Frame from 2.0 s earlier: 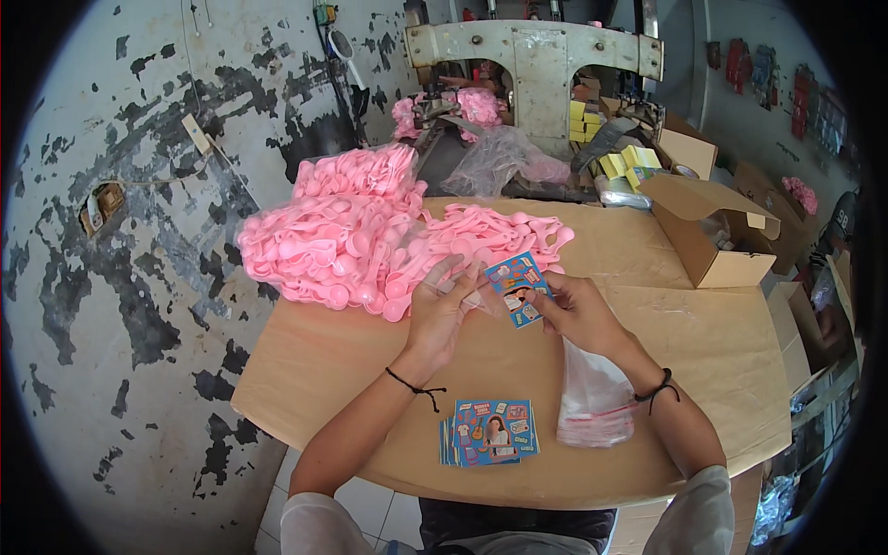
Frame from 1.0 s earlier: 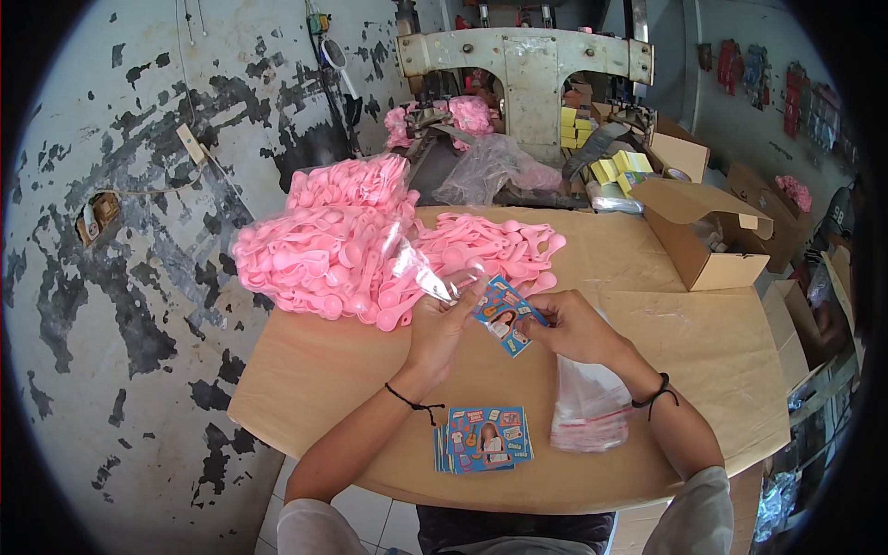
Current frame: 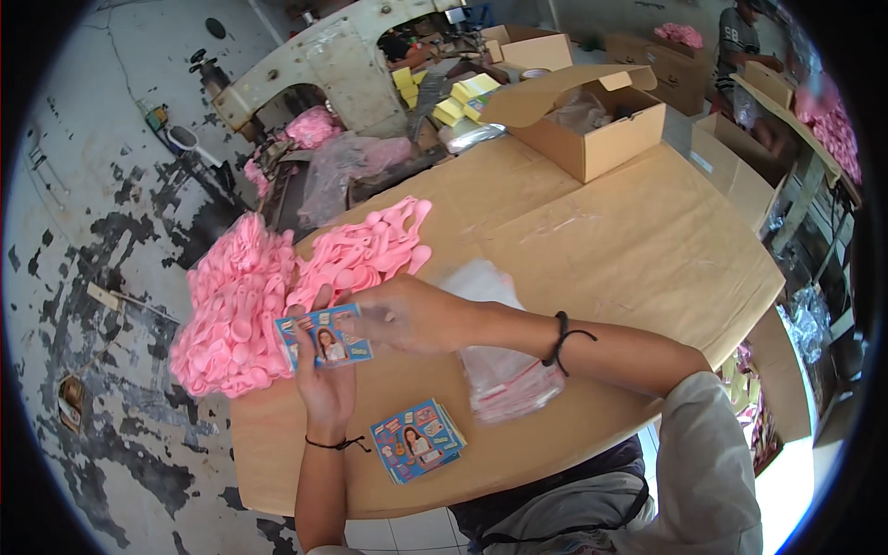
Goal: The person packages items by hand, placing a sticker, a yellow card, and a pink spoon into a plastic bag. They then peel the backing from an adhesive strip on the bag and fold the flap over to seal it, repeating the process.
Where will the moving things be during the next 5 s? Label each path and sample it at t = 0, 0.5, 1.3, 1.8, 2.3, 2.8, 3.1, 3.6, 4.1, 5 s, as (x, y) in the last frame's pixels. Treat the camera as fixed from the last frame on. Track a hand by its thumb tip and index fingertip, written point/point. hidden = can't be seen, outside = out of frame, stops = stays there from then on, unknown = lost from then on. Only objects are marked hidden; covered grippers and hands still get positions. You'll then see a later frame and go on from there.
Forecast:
blue picture card with yellow back: (323, 339) (306, 357) (272, 330) (286, 329) stops
clear plastic bag: (341, 333) (344, 343) (291, 317) (307, 319) (304, 318) (305, 319) (299, 317) (305, 313) stops
pink plastic spoon: hidden hidden hidden hidden (372, 209) (362, 235) (379, 230) (368, 268) (354, 266) (360, 252)
left hand: (296, 330)/(302, 292) (347, 363)/(315, 325) (305, 309)/(284, 290) (321, 313)/(301, 292) (313, 313)/(295, 289) (314, 310)/(297, 288) (299, 308)/(287, 287) (296, 313)/(290, 286) (303, 314)/(294, 284) (305, 313)/(289, 283)
right hand: (350, 330)/(355, 322) (346, 331)/(361, 335) (389, 260)/(382, 256) (422, 266)/(419, 254) (357, 226)/(367, 219) (346, 264)/(346, 239) (376, 238)/(364, 222) (369, 266)/(362, 257) (361, 268)/(346, 257) (373, 243)/(359, 243)

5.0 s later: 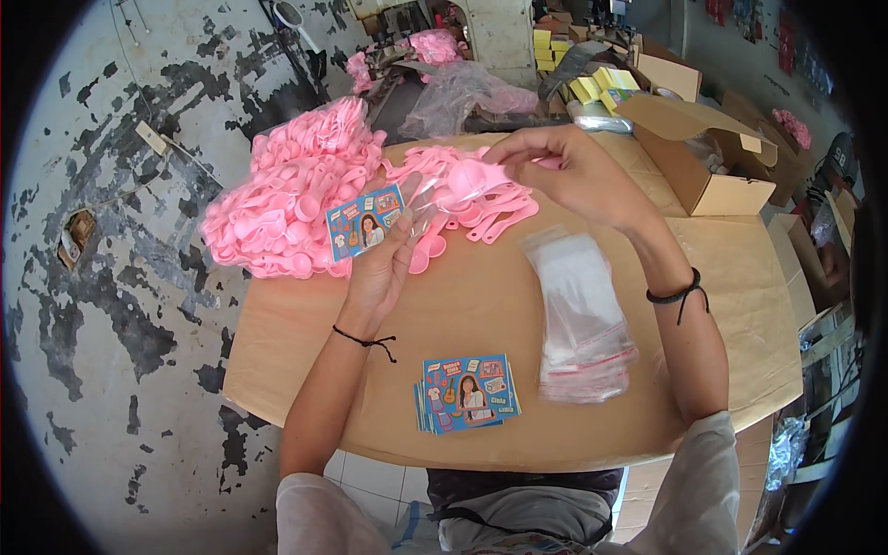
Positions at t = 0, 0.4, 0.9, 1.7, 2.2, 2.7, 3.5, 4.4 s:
blue picture card with yellow back: (366, 222) (363, 225) (372, 226) (464, 177) (478, 266) (473, 307) (446, 309) (443, 290)
clear plastic bag: (402, 205) (402, 209) (405, 215) (489, 174) (482, 252) (469, 280) (451, 279) (447, 270)
pink plastic spoon: (494, 173) (515, 170) (480, 201) (543, 168) (489, 262) (458, 275) hidden hidden
left hand: (402, 213)/(391, 176) (402, 217)/(386, 174) (408, 217)/(399, 181) (414, 212)/(417, 181) (509, 293)/(483, 203) (487, 282)/(508, 235) (436, 231)/(455, 224) (430, 213)/(447, 210)
right hand: (514, 171)/(495, 165) (535, 164)/(515, 159) (483, 195)/(472, 189) (554, 149)/(551, 142) (482, 220)/(481, 213) (477, 209)/(468, 205) (464, 227)/(457, 208) (644, 182)/(646, 173)

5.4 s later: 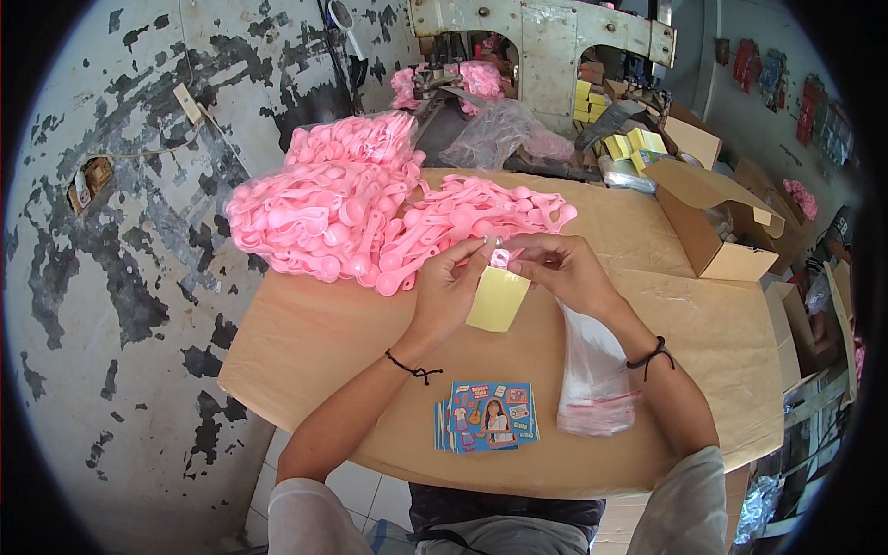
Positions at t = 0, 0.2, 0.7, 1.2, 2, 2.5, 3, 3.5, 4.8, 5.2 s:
blue picture card with yellow back: (498, 298) (507, 297) (507, 308) (505, 313) (565, 257) (742, 501) hidden hidden hidden hidden
clear plastic bag: (499, 287) (507, 289) (507, 301) (507, 306) (564, 250) (744, 498) hidden hidden hidden hidden
pink plastic spoon: (499, 261) (502, 263) (510, 268) (510, 272) (559, 207) hidden hidden hidden hidden hidden
clear plastic bag: (597, 366) (597, 366) (597, 366) (597, 366) (597, 366) (597, 366) (597, 366) (600, 353) (603, 358) (539, 326)
left hand: (488, 250)/(499, 246) (487, 248)/(497, 245) (490, 261)/(501, 255) (483, 269)/(491, 271) (502, 281)/(494, 242) (508, 301)/(515, 291) (553, 421)/(578, 363) (554, 429)/(579, 372) (556, 406)/(582, 363) (546, 297)/(564, 280)
right hand: (514, 264)/(506, 251) (517, 265)/(506, 250) (541, 265)/(524, 256) (546, 279)/(528, 277) (587, 248)/(598, 249) (756, 509)/(755, 510) (640, 361)/(642, 345) (614, 337)/(623, 313) (634, 319)/(632, 318) (579, 293)/(573, 291)

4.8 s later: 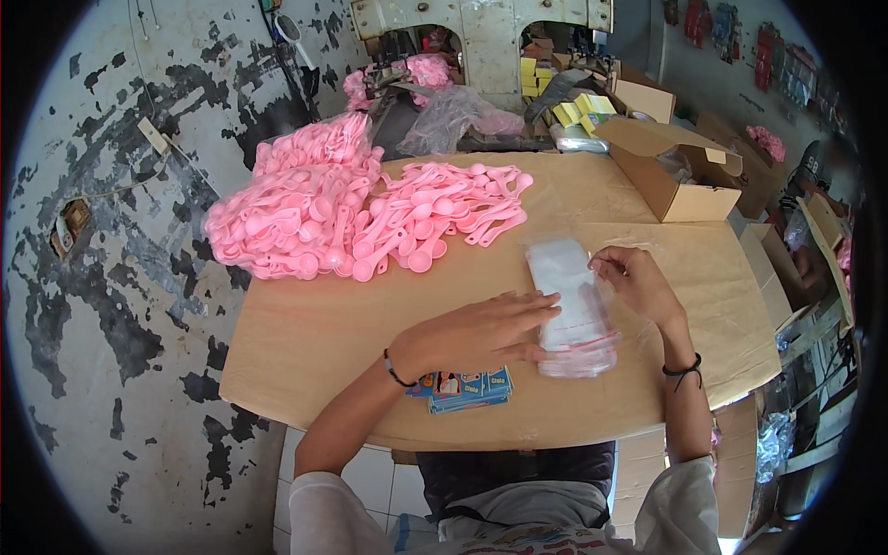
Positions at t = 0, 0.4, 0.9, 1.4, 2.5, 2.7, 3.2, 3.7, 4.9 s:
blue picture card with yellow back: (455, 384) (455, 384) (436, 356) (470, 219) (406, 228) (369, 221) (378, 218) (379, 215) (475, 252)
clear plastic bag: (572, 302) (496, 274) (401, 216) (382, 208) (406, 225) (394, 222) (411, 217) (412, 211) (474, 239)
pink plastic spoon: hidden hidden hidden hidden hidden hidden hidden (467, 192) (464, 243)
left hand: (535, 354)/(553, 310) (501, 248)/(519, 234) (414, 199)/(424, 190) (399, 195)/(405, 190) (434, 208)/(447, 182) (442, 218)/(439, 192) (438, 226)/(429, 196) (421, 208)/(418, 184) (480, 260)/(480, 235)
right hand: (598, 264)/(596, 264) (531, 241)/(527, 241) (460, 350)/(468, 334) (498, 216)/(495, 217) (454, 224)/(454, 234) (462, 216)/(469, 225) (502, 224)/(500, 216) (494, 170)/(483, 179) (481, 177)/(485, 153)

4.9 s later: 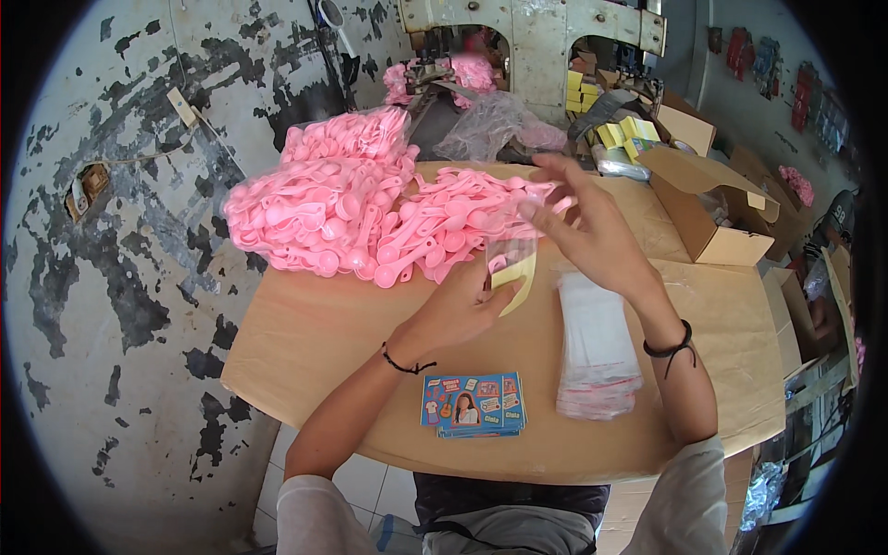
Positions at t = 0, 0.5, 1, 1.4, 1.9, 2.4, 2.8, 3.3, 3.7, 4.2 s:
blue picture card with yellow back: (513, 282) (493, 304) (472, 326) (486, 296) (482, 290) (506, 285) (515, 291) (513, 301) (515, 295) (557, 242)
clear plastic bag: (512, 265) (500, 279) (487, 297) (485, 274) (484, 281) (506, 276) (516, 287) (513, 295) (516, 292) (558, 238)
pink plastic spoon: (498, 264) (493, 267) (486, 260) (480, 253) (490, 250) (501, 248) (511, 245) (513, 260) (530, 235) (553, 198)
left hand: (512, 284)/(515, 256) (487, 242)/(499, 232) (491, 261)/(501, 245) (465, 220)/(484, 214) (472, 232)/(487, 239) (490, 237)/(502, 232) (489, 239)/(503, 239) (489, 264)/(500, 263) (507, 283)/(493, 268) (497, 276)/(495, 250)
right hand: (530, 200)/(536, 173) (527, 228)/(520, 213) (518, 247)/(519, 234) (613, 161)/(605, 164) (650, 193)/(645, 181) (510, 258)/(501, 242) (527, 244)/(514, 233) (548, 264)/(526, 264) (555, 254)/(540, 246) (588, 224)/(586, 216)

